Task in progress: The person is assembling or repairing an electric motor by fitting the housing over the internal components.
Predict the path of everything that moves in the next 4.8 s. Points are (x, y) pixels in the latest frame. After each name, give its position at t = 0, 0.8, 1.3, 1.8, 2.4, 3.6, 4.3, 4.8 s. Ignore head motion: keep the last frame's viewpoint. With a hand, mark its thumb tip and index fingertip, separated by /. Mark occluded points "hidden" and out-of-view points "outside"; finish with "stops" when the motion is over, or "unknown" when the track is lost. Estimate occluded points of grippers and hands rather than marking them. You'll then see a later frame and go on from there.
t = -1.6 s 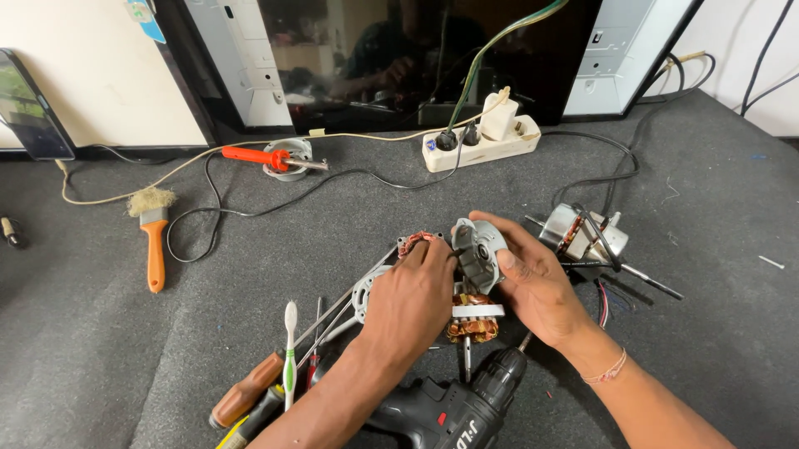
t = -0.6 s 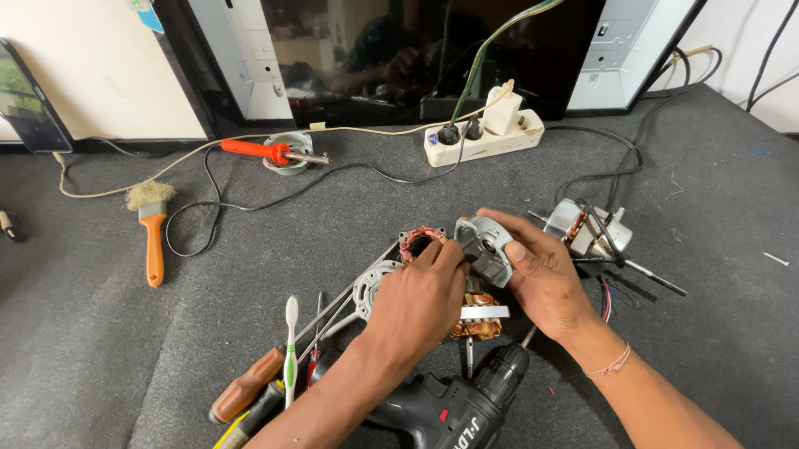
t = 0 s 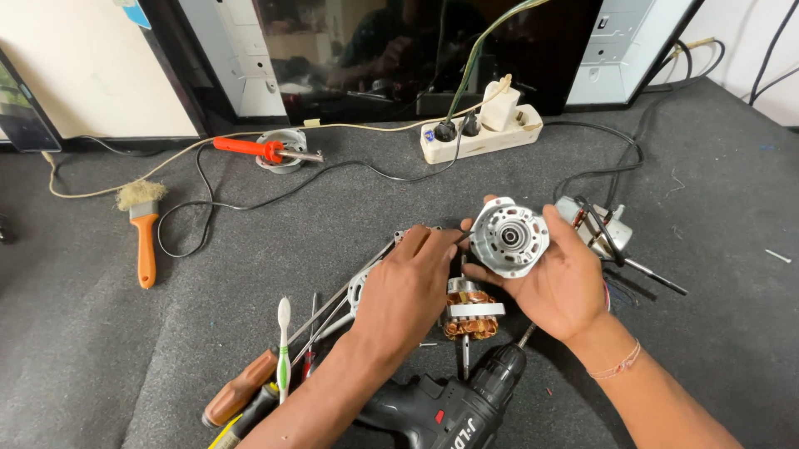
silver motor end housing: (509, 237) (500, 233) (493, 241) (492, 243) (507, 237) (502, 225) (503, 226) (490, 223)
small dark sandpaper piece: (461, 238) (448, 250) (447, 249) (446, 248) (461, 244) (465, 253) (461, 248) (459, 246)
left hand: (446, 250)/(454, 241) (444, 259)/(469, 246) (449, 263)/(468, 246) (438, 265)/(466, 251) (448, 259)/(459, 244) (461, 259)/(452, 269) (460, 257)/(449, 262) (458, 259)/(447, 258)
right hand: (548, 205)/(490, 195) (545, 215)/(480, 194) (534, 229)/(477, 203) (528, 226)/(471, 207) (561, 194)/(490, 215) (523, 257)/(492, 217) (526, 264)/(493, 218) (554, 213)/(484, 222)

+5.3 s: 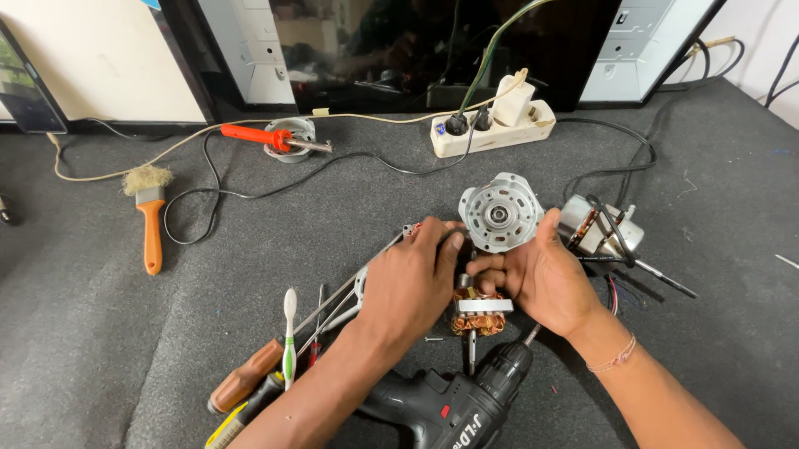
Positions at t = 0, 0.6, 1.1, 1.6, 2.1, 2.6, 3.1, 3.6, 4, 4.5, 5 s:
silver motor end housing: (499, 213) (498, 212) (496, 211) (495, 216) (499, 216) (507, 222) (517, 226) (525, 225) (523, 227) (515, 234) (515, 234)
left hand: (458, 240)/(446, 239) (464, 249)/(457, 240) (460, 243)/(450, 238) (450, 235)/(433, 235) (454, 236)/(436, 240) (461, 245)/(444, 247) (462, 243)/(446, 246) (461, 269)/(475, 241) (457, 268)/(478, 247) (462, 269)/(481, 249) (451, 264)/(474, 237)
right hand: (561, 209)/(484, 217) (563, 207)/(488, 214) (560, 206)/(485, 216) (559, 202)/(486, 216) (559, 202)/(494, 213) (567, 192)/(490, 209) (571, 195)/(490, 205) (576, 192)/(491, 202) (574, 191)/(486, 209) (558, 187)/(489, 235) (555, 187)/(495, 236)

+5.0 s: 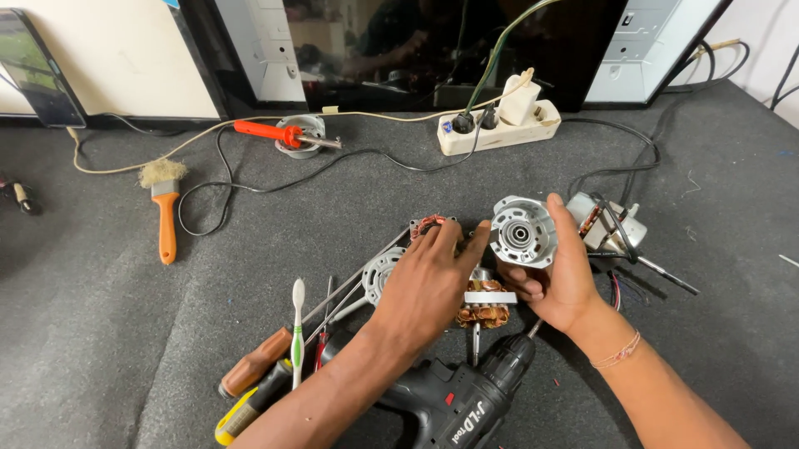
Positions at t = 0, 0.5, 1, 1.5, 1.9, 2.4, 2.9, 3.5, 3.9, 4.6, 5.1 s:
silver motor end housing: (523, 232) (519, 236) (519, 233) (519, 235) (522, 235) (519, 234) (519, 233) (522, 237) (507, 240) (491, 255) (490, 247)
left hand: (459, 260)/(483, 234) (464, 269)/(497, 248) (471, 269)/(499, 248) (458, 256)/(491, 239) (470, 262)/(505, 241) (473, 265)/(505, 248) (473, 261)/(498, 244) (470, 235)/(484, 215) (472, 235)/(477, 212) (469, 243)/(466, 244) (478, 249)/(466, 250)
right hand: (565, 186)/(503, 233) (556, 184)/(494, 232) (560, 188)/(487, 224) (558, 189)/(494, 225) (561, 187)/(490, 229) (563, 187)/(487, 222) (562, 186)/(485, 218) (579, 195)/(500, 232) (552, 223)/(491, 234) (515, 288)/(476, 213) (516, 272)/(478, 211)

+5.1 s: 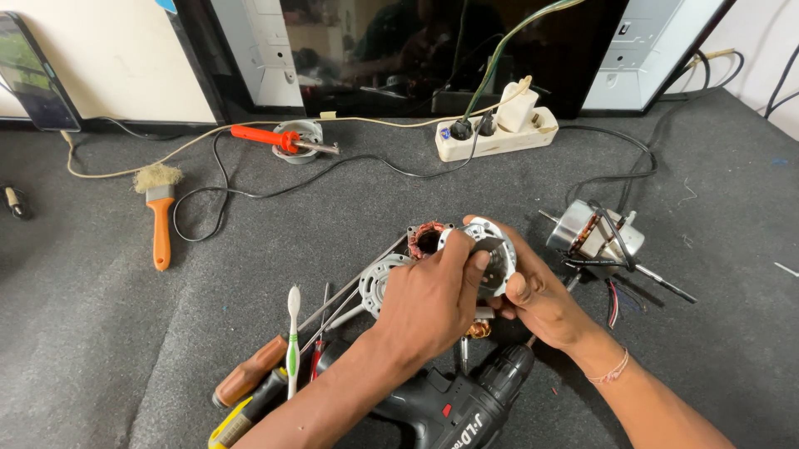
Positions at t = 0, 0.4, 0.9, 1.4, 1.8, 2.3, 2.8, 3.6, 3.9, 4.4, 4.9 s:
silver motor end housing: (491, 256) (492, 258) (493, 257) (497, 254) (507, 259) (492, 239) stops
right hand: (517, 281)/(479, 219) (515, 280)/(481, 219) (516, 279)/(481, 218) (538, 273)/(483, 218) (540, 257)/(503, 238) (537, 241)/(494, 211) (536, 239)/(491, 217) (533, 248)/(496, 215) stops

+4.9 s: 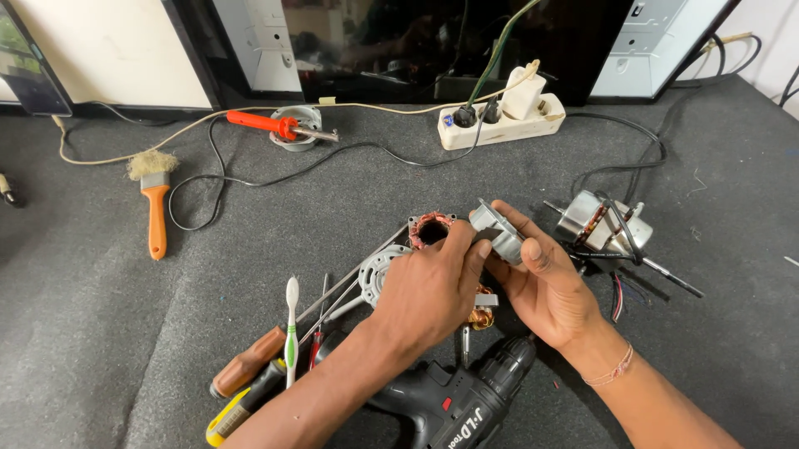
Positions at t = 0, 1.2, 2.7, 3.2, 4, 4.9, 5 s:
right hand: (534, 243)/(496, 204) (532, 241)/(494, 203) (538, 231)/(494, 200) (543, 228)/(497, 201) (547, 226)/(497, 206) (548, 223)/(500, 202) (557, 227)/(504, 201)

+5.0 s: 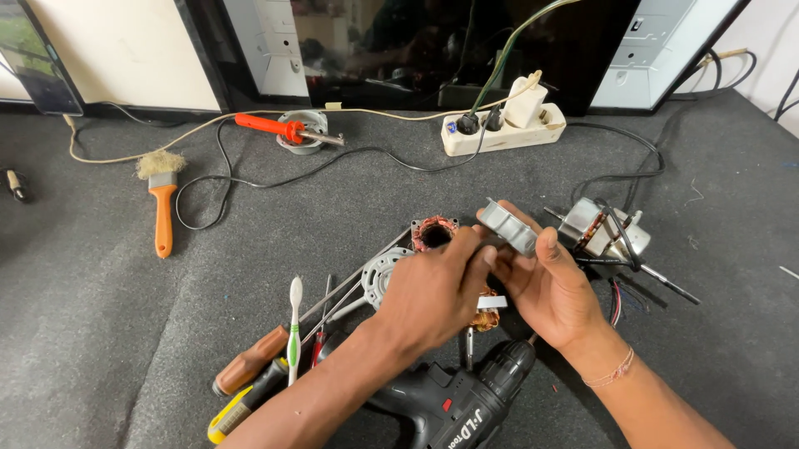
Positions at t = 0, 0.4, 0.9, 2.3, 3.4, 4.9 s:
silver motor end housing: (508, 228) (502, 236) (500, 241) (528, 253) (522, 268) (527, 283)
small dark sandpaper piece: (492, 242) (462, 236) (464, 245) (491, 254) (503, 261) (493, 253)
left hand: (484, 255)/(475, 259) (492, 242)/(464, 255) (495, 245)/(468, 264) (489, 256)/(474, 282) (498, 269)/(490, 273) (485, 260)/(473, 273)
right hand: (558, 229)/(505, 204) (547, 242)/(491, 199) (537, 256)/(492, 205) (552, 220)/(526, 207) (526, 225)/(509, 225) (519, 231)/(502, 240)

